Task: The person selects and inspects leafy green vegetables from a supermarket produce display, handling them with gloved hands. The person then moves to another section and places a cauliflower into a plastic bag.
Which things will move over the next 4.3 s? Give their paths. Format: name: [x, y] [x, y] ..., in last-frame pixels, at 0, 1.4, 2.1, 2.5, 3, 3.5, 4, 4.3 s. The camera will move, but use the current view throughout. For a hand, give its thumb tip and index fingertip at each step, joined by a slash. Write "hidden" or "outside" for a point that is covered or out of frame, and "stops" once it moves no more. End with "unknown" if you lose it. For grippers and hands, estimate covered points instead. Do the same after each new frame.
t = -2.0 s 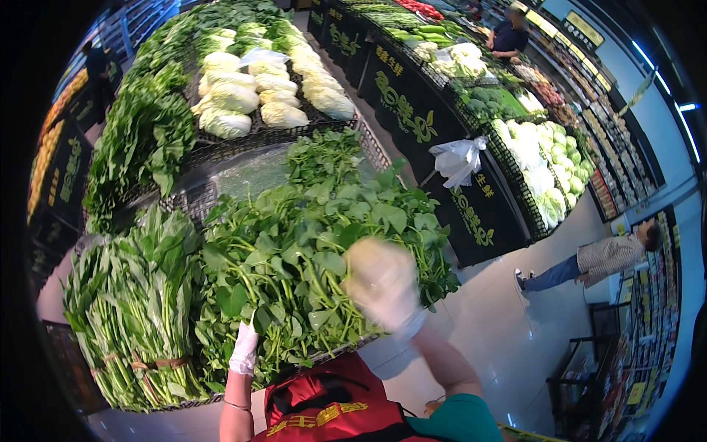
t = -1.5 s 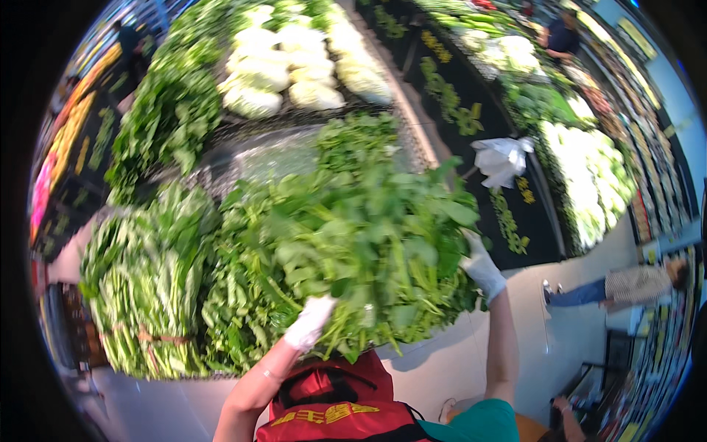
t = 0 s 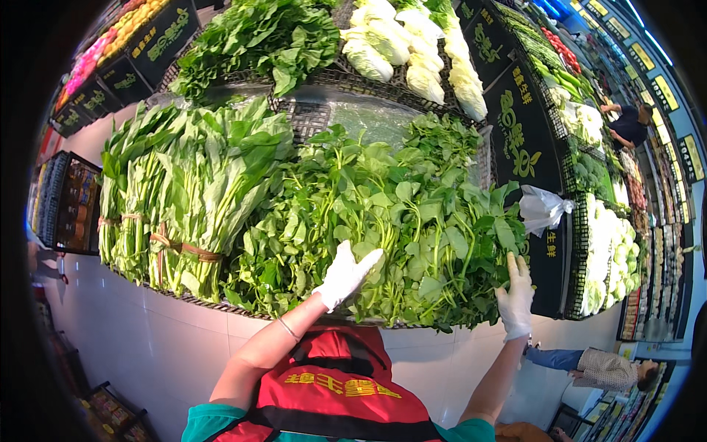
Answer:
handful of leafy greens: hidden [303, 248] [288, 244] [276, 232] [322, 212] hidden hidden hidden
handful of leafy stems: hidden hidden hidden hidden hidden [298, 227] [287, 234] [286, 235]
left hand: [376, 257]/[343, 240] [300, 267]/[302, 223] [292, 269]/[249, 229] [280, 264]/[246, 225] [319, 270]/[292, 223] [253, 253]/[244, 235] [279, 252]/[255, 224] [278, 247]/[269, 220]
right hand: [500, 287]/[512, 254] [311, 256]/[315, 228] [311, 255]/[310, 236] [294, 272]/[302, 249] [328, 241]/[332, 225] [323, 238]/[320, 231] [300, 241]/[299, 239] [298, 247]/[299, 241]

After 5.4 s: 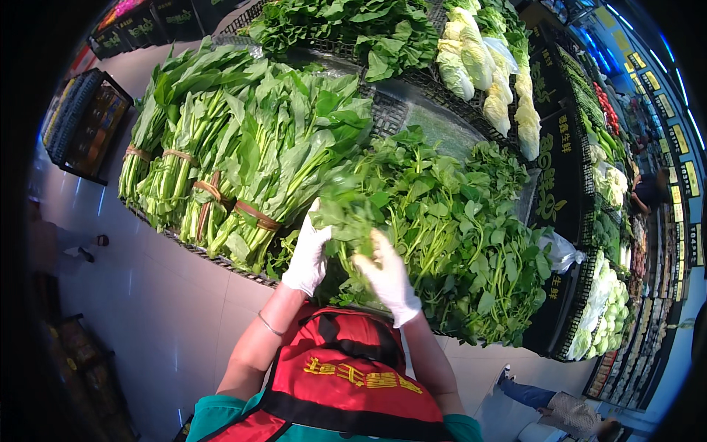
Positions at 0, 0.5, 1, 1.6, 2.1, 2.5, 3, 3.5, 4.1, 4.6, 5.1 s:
handful of leafy stems: [351, 215] [420, 219] hidden hidden hidden hidden hidden hidden hidden hidden hidden
thin leafy sprig: hidden hidden hidden hidden [333, 278] [372, 256] [354, 255] [419, 206] hidden hidden hidden
sprig with round leaves: hidden hidden hidden hidden hidden hidden hidden hidden hidden [320, 263] [329, 276]
left hand: [336, 227]/[325, 199] [305, 221]/[300, 203] [300, 238]/[299, 225] [312, 279]/[293, 252] [324, 267]/[310, 238] [307, 242]/[304, 224] [345, 242]/[349, 232] [314, 253]/[313, 241] [303, 272]/[289, 239] [311, 260]/[310, 245] [320, 248]/[330, 245]
right hand: [351, 262]/[372, 228] [430, 264]/[430, 248] [507, 302]/[519, 301] [530, 303]/[534, 298] [352, 297]/[352, 282] [382, 267]/[377, 263] [361, 273]/[362, 272] [439, 225]/[437, 229] [336, 278]/[335, 269] [333, 256]/[333, 253] [341, 269]/[338, 261]

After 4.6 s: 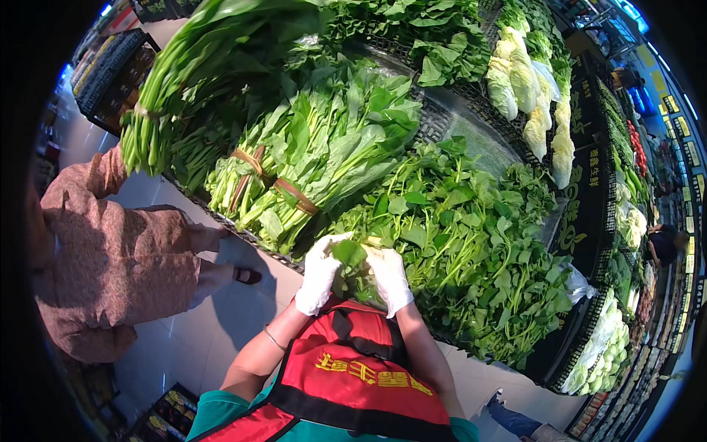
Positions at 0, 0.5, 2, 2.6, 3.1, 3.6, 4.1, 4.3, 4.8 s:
sprig with round leaves: [349, 254] [357, 269] [318, 226] [432, 256] [548, 229] hidden hidden hidden hidden
small leafy sprig: hidden hidden hidden hidden hidden hidden [361, 280] [387, 266] [522, 254]
left hand: [342, 250]/[343, 235] [354, 239]/[364, 239] [336, 226]/[334, 211] [441, 264]/[442, 235] [441, 269]/[436, 213] [330, 272]/[320, 243] [348, 256]/[342, 226] [362, 253]/[361, 224] [347, 243]/[344, 233]
right hand: [364, 249]/[363, 247] [369, 263]/[367, 256] [536, 284]/[537, 283] [475, 311]/[501, 292] [546, 232]/[555, 220] [436, 274]/[434, 265] [374, 277]/[376, 259] [408, 277]/[408, 258] [515, 279]/[526, 271]

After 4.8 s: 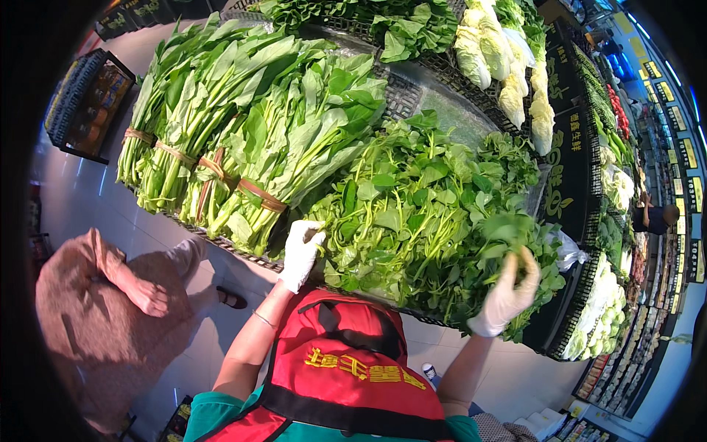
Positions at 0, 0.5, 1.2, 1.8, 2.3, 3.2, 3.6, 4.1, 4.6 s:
short leafy stem: hidden hidden [354, 269] [334, 235] [337, 233] [347, 238] [328, 239] [332, 236] [465, 233]
left hand: [322, 235]/[318, 224] [315, 226]/[315, 222] [316, 239]/[320, 228] [329, 232]/[331, 227] [333, 229]/[336, 223] [342, 242]/[343, 216] [336, 249]/[337, 222] [342, 264]/[341, 238] [341, 234]/[344, 219]
right hand: [501, 256]/[513, 247] [472, 271]/[485, 259] [381, 261]/[378, 250] [355, 231]/[351, 224] [361, 241]/[354, 230] [362, 247]/[355, 238] [350, 239]/[349, 226] [347, 249]/[345, 235] [481, 265]/[497, 242]

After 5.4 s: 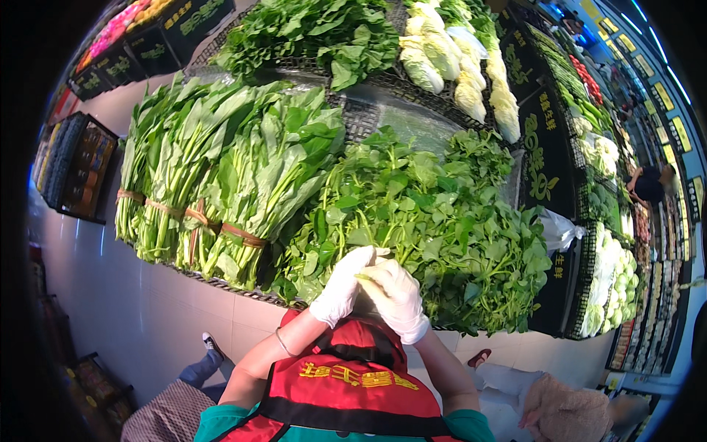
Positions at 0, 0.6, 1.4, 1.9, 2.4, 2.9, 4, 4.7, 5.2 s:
long curved leafy stem: hidden [388, 182] [368, 201] [374, 201] [395, 194] [326, 191] [519, 232] [502, 235] [502, 235]
broad-leaved sprig: hidden hidden hidden hidden hidden hidden [324, 221] [325, 232] [344, 257]
left hand: [364, 249]/[381, 251] [315, 270]/[292, 251] [320, 255]/[315, 238] [318, 245]/[318, 233] [310, 274]/[306, 242] [351, 264]/[344, 241] [316, 254]/[313, 240] [316, 251]/[318, 245] [318, 233]/[329, 228]
right hand: [365, 286]/[368, 266] [493, 270]/[492, 250] [363, 237]/[373, 219] [376, 236]/[372, 221] [393, 220]/[393, 204] [360, 230]/[358, 214] [490, 286]/[503, 273] [336, 259]/[341, 247] [349, 261]/[343, 262]

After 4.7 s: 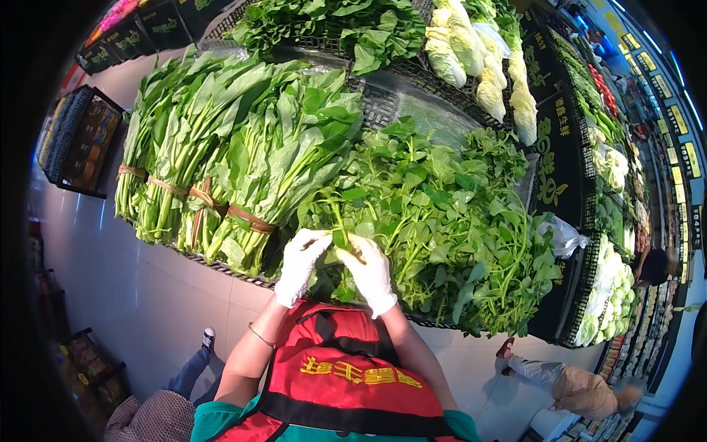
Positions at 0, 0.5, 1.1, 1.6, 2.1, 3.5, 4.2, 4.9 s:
broad-leaved sprig: [337, 221] [357, 250] [410, 293] hidden hidden hidden hidden hidden
branching leafy stem: hidden hidden hidden hidden hidden [339, 226] [358, 255] [371, 226]
left hand: [327, 240]/[329, 234] [333, 223]/[344, 219] [295, 191]/[298, 191] [409, 262]/[411, 255] [310, 253]/[306, 236] [294, 260]/[296, 249] [288, 251]/[296, 256] [350, 228]/[372, 220]
right hand: [347, 250]/[353, 238] [361, 253]/[355, 254] [440, 251]/[431, 250] [413, 276]/[422, 258] [526, 287]/[537, 276] [338, 231]/[348, 220] [369, 275]/[373, 267] [396, 278]/[391, 262]

